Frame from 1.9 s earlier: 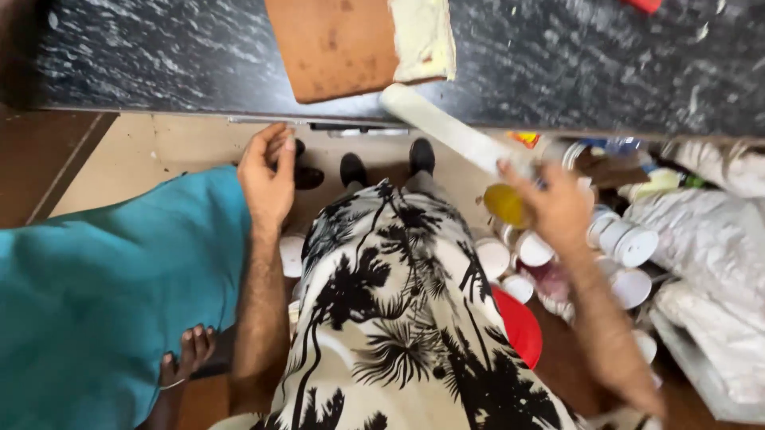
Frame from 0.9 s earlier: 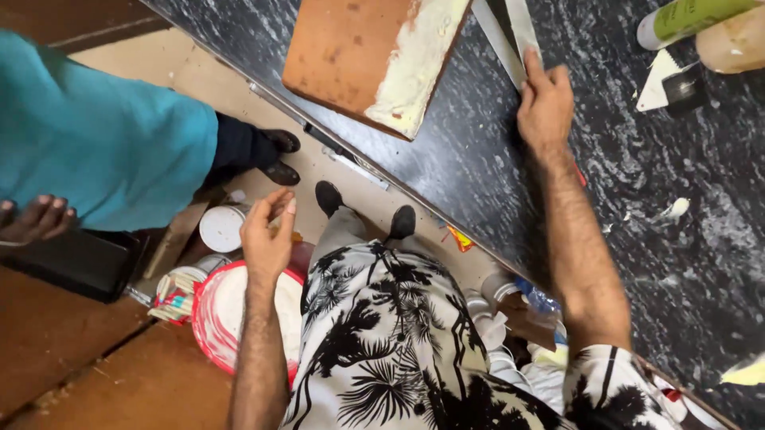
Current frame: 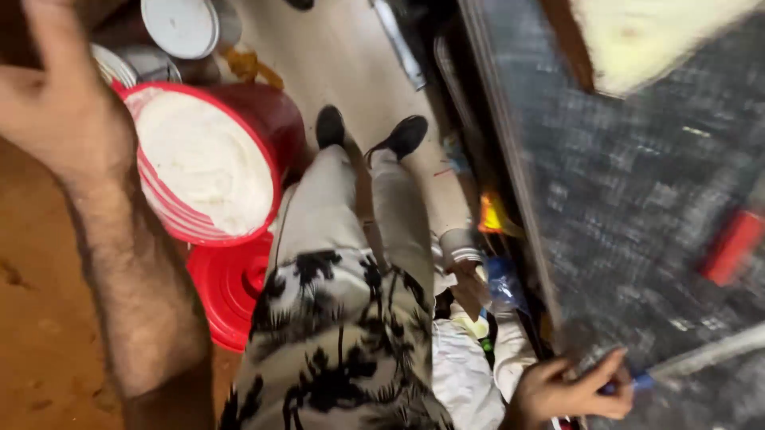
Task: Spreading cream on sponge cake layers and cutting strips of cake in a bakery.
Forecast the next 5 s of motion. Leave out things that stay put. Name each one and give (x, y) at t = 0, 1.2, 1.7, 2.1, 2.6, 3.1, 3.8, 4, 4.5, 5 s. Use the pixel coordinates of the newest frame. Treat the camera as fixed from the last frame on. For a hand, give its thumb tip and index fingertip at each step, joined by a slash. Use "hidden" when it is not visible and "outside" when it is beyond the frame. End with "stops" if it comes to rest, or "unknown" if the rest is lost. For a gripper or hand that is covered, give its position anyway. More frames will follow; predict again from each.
blue-handled palette knife: (711, 355) hidden hidden hidden outside outside hidden hidden hidden hidden
black baking tray: hidden (415, 96) (329, 154) (175, 258) hidden hidden hidden hidden hidden hidden
printed wrapping paper: hidden (431, 76) (292, 141) (105, 159) outside outside hidden hidden hidden hidden
left hand: (96, 11)/outside (394, 105)/(396, 98) (265, 263)/(260, 242) unknown
right hand: (571, 353)/(612, 345) (420, 162)/(428, 154) (410, 232)/(410, 217) (397, 295)/(402, 248) outside outside/(625, 217) (163, 104)/outside (215, 24)/outside outside outside

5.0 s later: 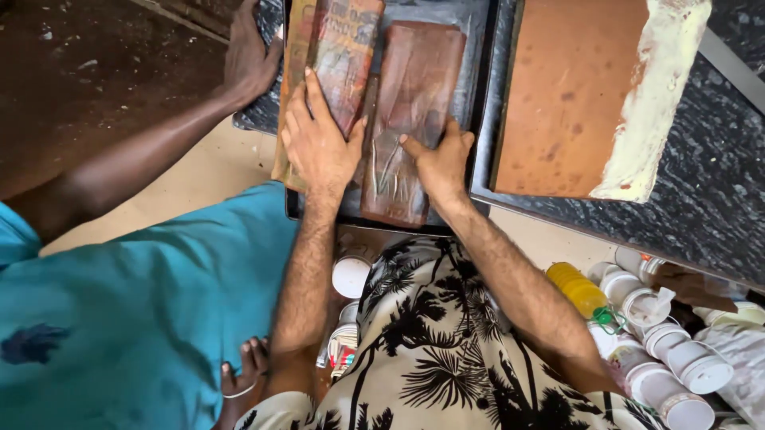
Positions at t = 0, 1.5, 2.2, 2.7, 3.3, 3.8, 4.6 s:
printed wrapping paper: (335, 72) (364, 135) (364, 193) (458, 163) (469, 147) (446, 159) (422, 167)
left hand: (364, 125)/(304, 70) (321, 164)/(354, 129) (337, 241)/(340, 202) (455, 198)/(443, 179) (321, 252)/(311, 244) (403, 218)/(384, 195) (391, 177)/(393, 183)
right hand: (404, 141)/(451, 115) (468, 182)/(514, 138) (420, 241)/(440, 199) (455, 211)/(458, 178) (453, 187)/(483, 146) (466, 199)/(487, 165) (445, 199)/(517, 140)

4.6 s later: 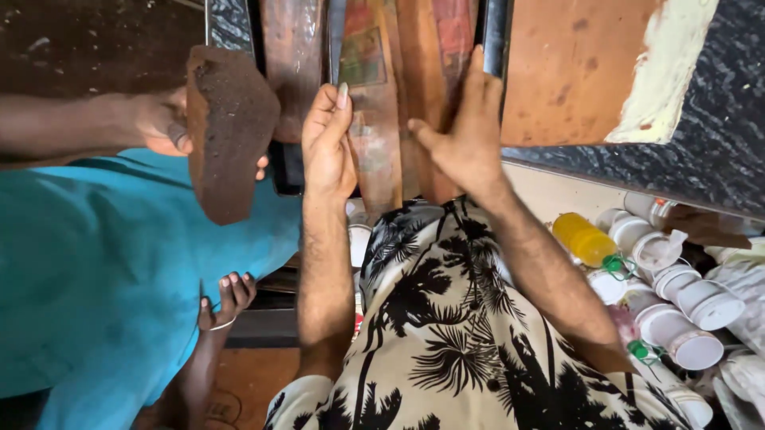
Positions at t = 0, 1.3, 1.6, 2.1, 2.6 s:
printed wrapping paper: (388, 90) (255, 67) (353, 40) (352, 52) (352, 52)
golden-brown sponge loaf: (440, 90) (410, 115) (620, 151) (661, 47) (539, 53)
left hand: (348, 95)/(350, 102) (179, 63)/(193, 24) (360, 72)/(356, 75) (602, 139)/(588, 87) (565, 72)/(515, 29)
right hand: (414, 124)/(490, 49) (471, 142)/(436, 110) (652, 212)/(645, 147) (625, 124)/(649, 92) (675, 62)/(662, 23)

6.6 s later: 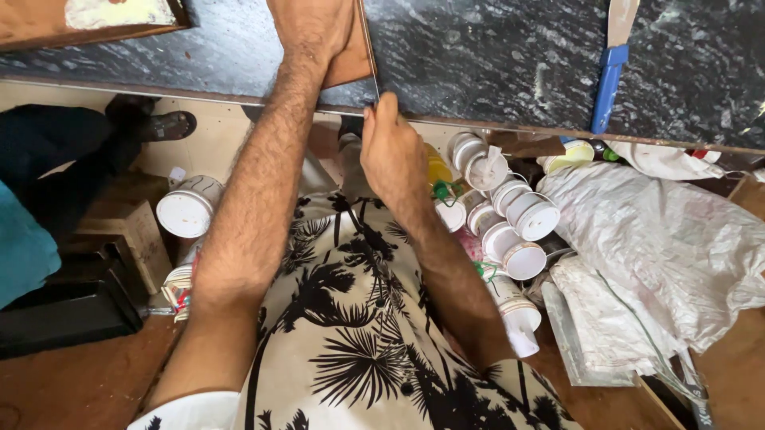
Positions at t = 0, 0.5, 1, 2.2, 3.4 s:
long red-handled knife: (365, 30) (358, 33) (352, 34) (393, 20) outside
thin yellow sponge strip: hidden hidden (357, 8) outside outside
right hand: (367, 117)/(382, 117) (362, 120)/(377, 119) (359, 128)/(372, 126) (398, 132)/(406, 127) outside

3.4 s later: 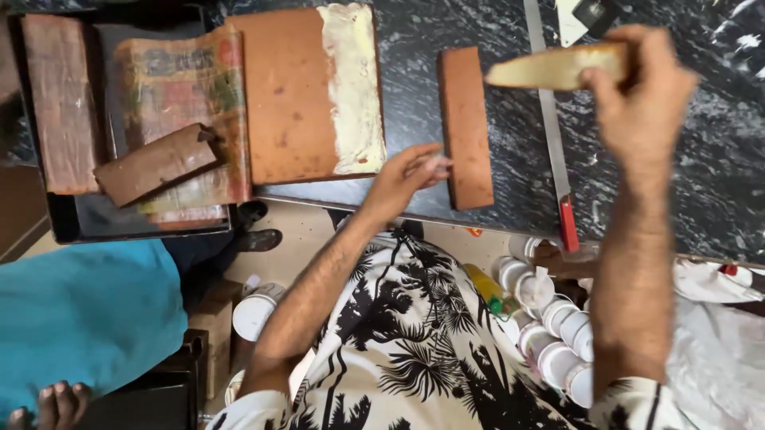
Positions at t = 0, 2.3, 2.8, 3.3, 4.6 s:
thin yellow sponge strip: (559, 68) (374, 96) (376, 101) (383, 103) (378, 116)
left hand: (432, 164)/(440, 148) (389, 53)/(370, 2) (399, 55)/(375, 3) (392, 36)/(371, 30) (329, 169)/(265, 110)
right hand: (592, 72)/(610, 49) (361, 200)/(381, 139) (435, 154)/(442, 126) (455, 136)/(459, 114) (365, 39)/outside

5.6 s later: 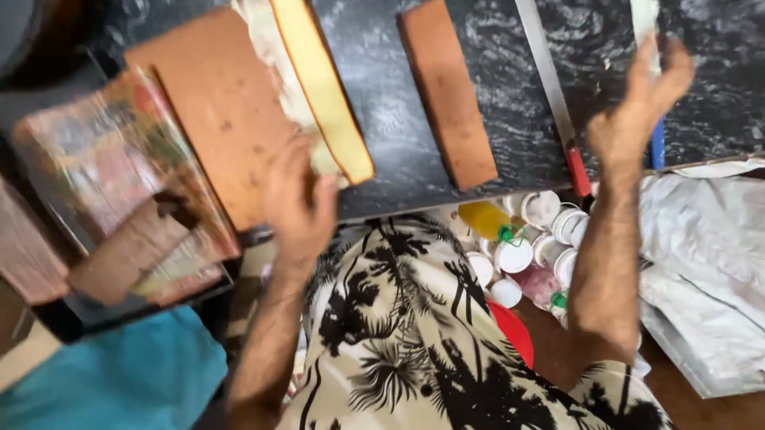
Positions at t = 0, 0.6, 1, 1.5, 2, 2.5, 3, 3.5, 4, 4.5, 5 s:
blue-handled palette knife: (648, 42) (648, 42) (648, 42) (660, 77) outside (724, 100) (437, 47) (443, 206) (414, 181) (673, 113) (644, 61)
long red-handled knife: (545, 66) (512, 19) (473, 65) (576, 142) (576, 142) (576, 142) (576, 142) (576, 142) (576, 142) (576, 142) (491, 80)
golden-brown sponge loaf: (448, 96) (416, 42) (430, 82) (459, 77) (506, 82) (578, 75) stops
left hand: (330, 169)/(309, 139) (474, 98)/(416, 60) (447, 91)/(406, 57) (437, 113)/(397, 75) (448, 113)/(402, 75) (373, 137)/(343, 103) (376, 169)/(347, 106) (368, 159)/(337, 96) (378, 163)/(340, 97) (376, 173)/(330, 104) (446, 144)/(405, 102)
right hand: (613, 106)/(618, 46) (536, 156)/(545, 125) (503, 168)/(512, 140) (629, 163)/(660, 127) (731, 164)/(760, 150) (681, 159)/(670, 159) (439, 88)/(441, 51) (445, 255)/(447, 226) (426, 242)/(422, 212) (638, 158)/(664, 133) (505, 188)/(519, 148)

